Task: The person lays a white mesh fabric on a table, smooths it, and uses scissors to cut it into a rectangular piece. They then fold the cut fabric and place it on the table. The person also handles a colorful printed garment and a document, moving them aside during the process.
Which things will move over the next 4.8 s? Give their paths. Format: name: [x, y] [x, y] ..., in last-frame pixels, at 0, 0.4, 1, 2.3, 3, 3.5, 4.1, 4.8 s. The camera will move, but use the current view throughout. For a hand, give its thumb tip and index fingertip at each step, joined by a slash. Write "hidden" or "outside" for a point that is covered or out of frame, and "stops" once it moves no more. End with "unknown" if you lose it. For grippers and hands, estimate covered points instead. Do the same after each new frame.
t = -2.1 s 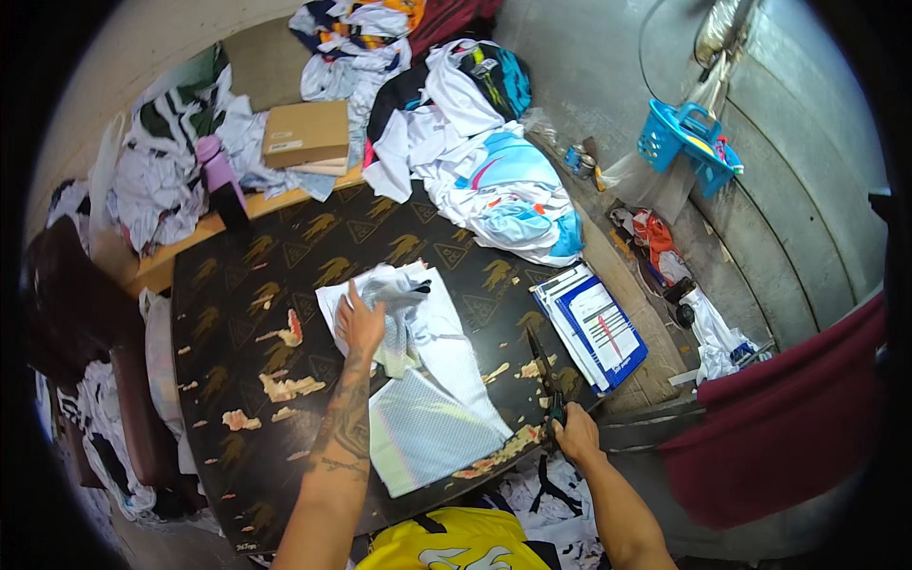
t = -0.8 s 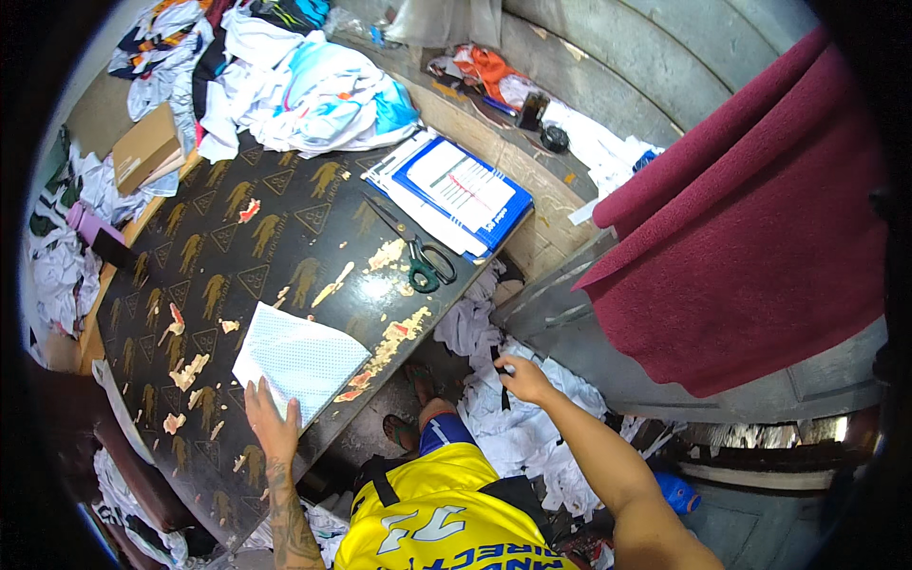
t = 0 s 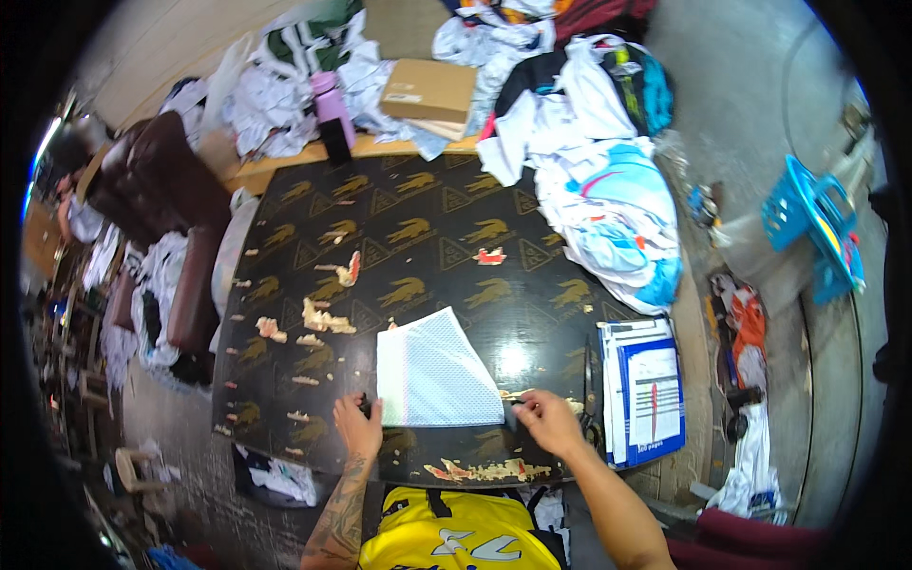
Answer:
small pale mesh fabric piece: [432, 378] [434, 365] [567, 344] [635, 323] stops
black printed jersey front panel with white border: [570, 97] [570, 97] [570, 97] [490, 234] [172, 270] [328, 355] [352, 330] [358, 310]
left hand: [380, 406]/[364, 394] [374, 378]/[376, 374] [522, 337]/[514, 314] [423, 389]/[437, 337] unknown
right hand: [516, 410]/[524, 399] [492, 373]/[504, 363] [611, 362]/[642, 338] [437, 388]/[453, 368] [504, 34]/outside [532, 381]/[518, 327] [445, 417]/[459, 372] [409, 439]/[441, 409]

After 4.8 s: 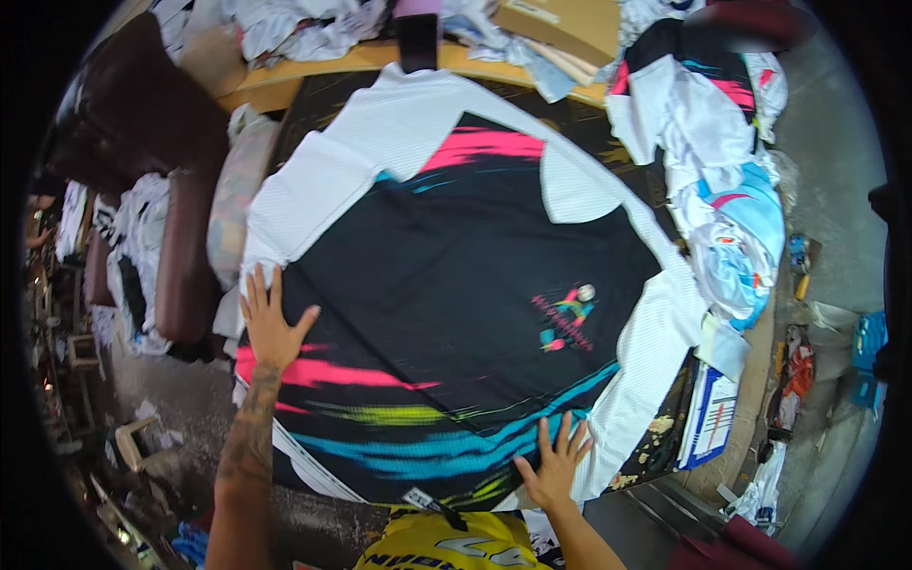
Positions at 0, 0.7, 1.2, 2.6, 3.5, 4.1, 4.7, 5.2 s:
large black-handled scissors: hidden [664, 427] [641, 514] [498, 452] [379, 350] [320, 294] [345, 362] [695, 423]
black printed jersey front panel with white border: [449, 306] [523, 346] [523, 413] [474, 294] [481, 255] [443, 237] [463, 276] [556, 301]
black jersey back panel printed RAM: hidden [376, 543] outside [328, 425] [340, 408] [270, 381] [271, 493] outside
left hand: [308, 312]/[275, 269] [478, 486]/[479, 472] [513, 505]/[510, 499] [524, 527]/[524, 512] [535, 511]/[538, 509] [407, 402]/[407, 403] [403, 465]/[397, 451] [516, 420]/[505, 403]
right hand: [511, 460]/[543, 422] [639, 470]/[662, 450] [633, 526]/[633, 518] [496, 494]/[527, 485] [376, 398]/[416, 399] [306, 318]/[358, 338] [337, 388]/[372, 383] [685, 440]/[699, 435]

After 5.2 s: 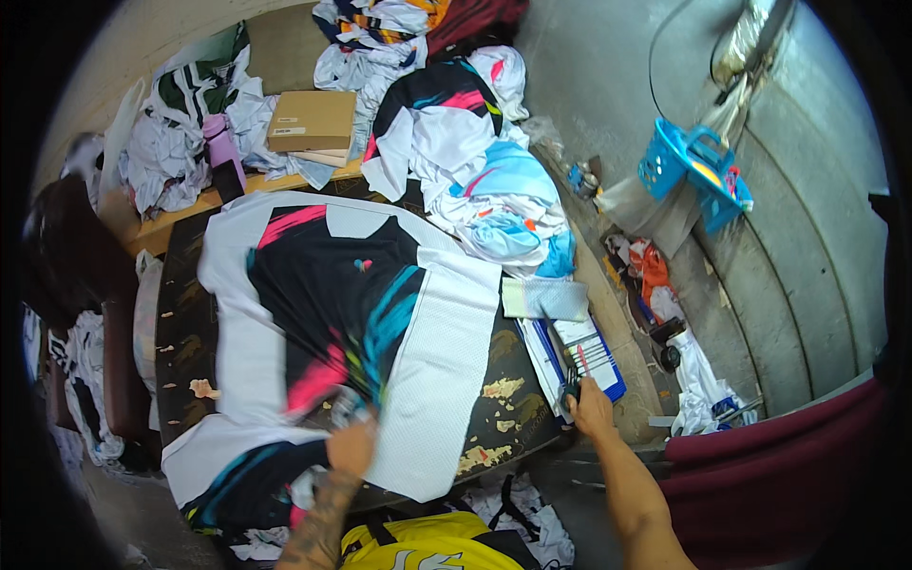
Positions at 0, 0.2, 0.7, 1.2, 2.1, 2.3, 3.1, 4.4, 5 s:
large black-handled scissors: [566, 378] [566, 356] [570, 358] stops
black printed jersey front panel with white border: [349, 321] [380, 361] [434, 202] [472, 169] stops
black jersey back panel printed RAM: [242, 470] [242, 470] [259, 557] hidden [267, 368] [263, 345] [293, 394] [292, 368] [285, 340]
left hand: [375, 435]/[364, 426] [300, 464]/[295, 452] [250, 538]/[240, 546] [62, 370]/[60, 309] [208, 347]/[189, 326] [204, 321]/[186, 302] [278, 509]/[296, 489] [173, 340]/[174, 343] [185, 361]/[164, 348]
right hand: [568, 398]/[582, 386] [562, 391]/[578, 376] [496, 219]/[499, 167] [303, 485]/[309, 470] [407, 325]/[421, 293] [395, 289]/[408, 258] [490, 462]/[494, 448] [439, 264]/[447, 272] [419, 275]/[427, 261]

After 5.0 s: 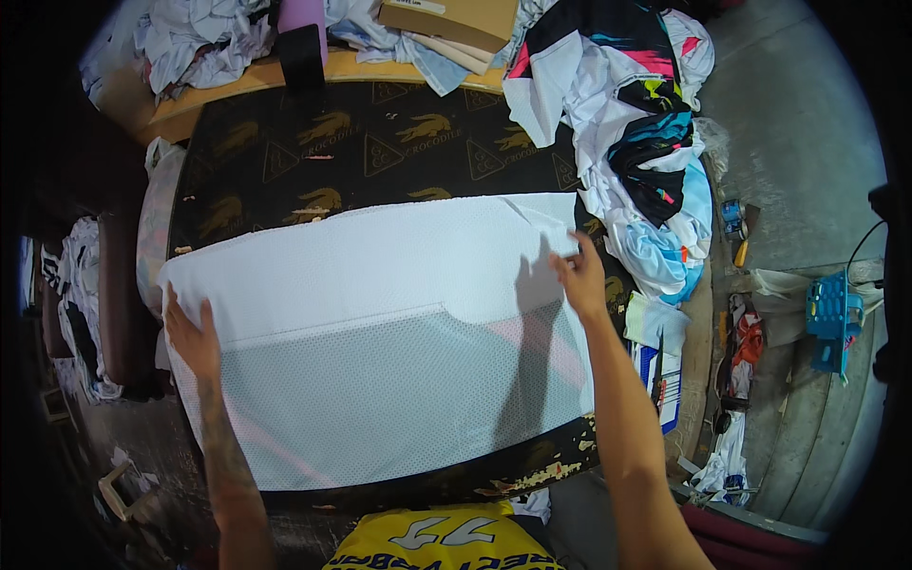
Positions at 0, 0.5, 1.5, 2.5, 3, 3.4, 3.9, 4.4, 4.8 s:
black jersey back panel printed RAM: [385, 342] [367, 326] [394, 352] [393, 347] [402, 334] [414, 346] stops
left hand: [206, 305]/[177, 288] [401, 301]/[404, 270] [288, 420]/[258, 404] [328, 365]/[303, 328] [509, 350]/[504, 337] [420, 462]/[414, 460] [449, 544]/[448, 531] [424, 566]/[424, 551] [414, 549]/[416, 533]
right hand: [553, 258]/[563, 242] [549, 412]/[556, 414] [562, 389]/[561, 372] [585, 420]/[599, 417] [582, 427]/[587, 432] [661, 230]/[666, 229] [573, 487]/[575, 479] [516, 556]/[513, 544] [507, 542]/[506, 530]

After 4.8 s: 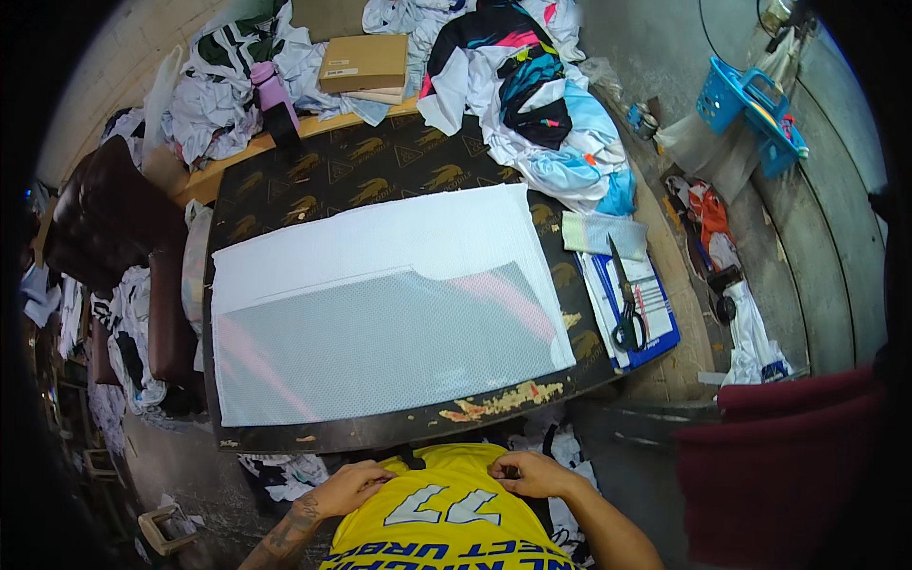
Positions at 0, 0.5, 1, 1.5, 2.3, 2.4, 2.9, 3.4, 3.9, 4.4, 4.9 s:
black printed jersey front panel with white border: [530, 100] [530, 100] [532, 108] [472, 3] [395, 482] [406, 491] [347, 379] [356, 318] [341, 330] [377, 342] [381, 385]
left hand: [387, 486]/[393, 474] [336, 352]/[320, 342] [375, 365]/[366, 354] outside [210, 503]/[203, 489] [213, 509]/[212, 505] [110, 380]/[110, 378] [200, 271]/[195, 258] [247, 362]/[243, 363] [355, 441]/[372, 437] [257, 517]/[241, 508]
right hand: [495, 486]/[496, 475] [517, 303]/[520, 291] [551, 86]/[555, 81] outside [619, 416]/[614, 399] [629, 426]/[622, 411] [694, 240]/[688, 236] [529, 163]/[540, 168] [507, 301]/[504, 293] [514, 427]/[519, 418] [586, 467]/[605, 444]

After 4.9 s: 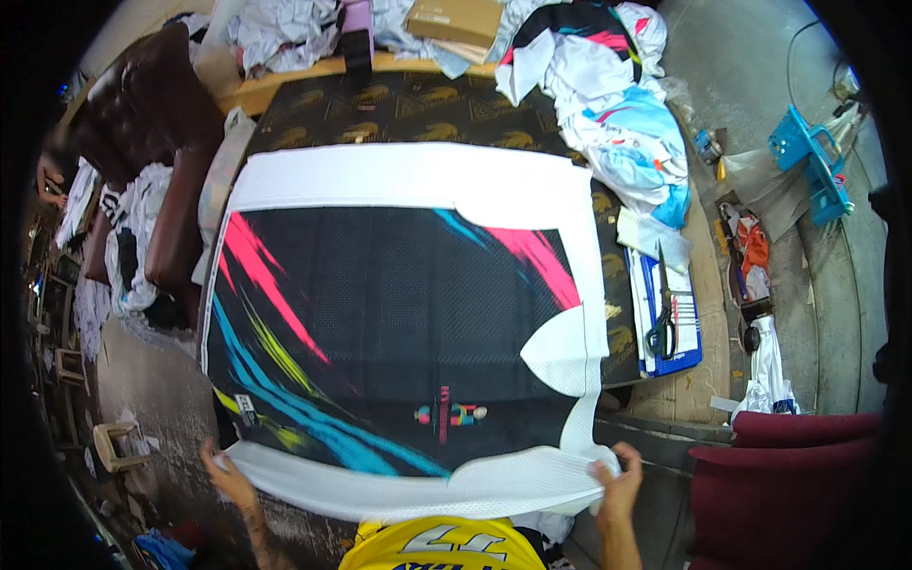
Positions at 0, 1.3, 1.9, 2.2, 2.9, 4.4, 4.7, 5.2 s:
black printed jersey front panel with white border: [399, 335] [408, 244] [427, 262] [428, 259] [367, 268] [436, 254] [496, 241] [478, 253]
left hand: [220, 453]/[205, 439] [313, 186]/[297, 165] [501, 268]/[501, 241] [553, 298]/[551, 244] [212, 333]/[203, 333] [503, 267]/[507, 238] [564, 186]/[567, 190] [533, 206]/[534, 183]
right hand: [593, 467]/[615, 447] [585, 210]/[591, 208] [582, 349]/[590, 358] [580, 356]/[588, 366] [618, 350]/[629, 349] [589, 351]/[592, 343] [610, 363]/[610, 358] [598, 373]/[608, 388]

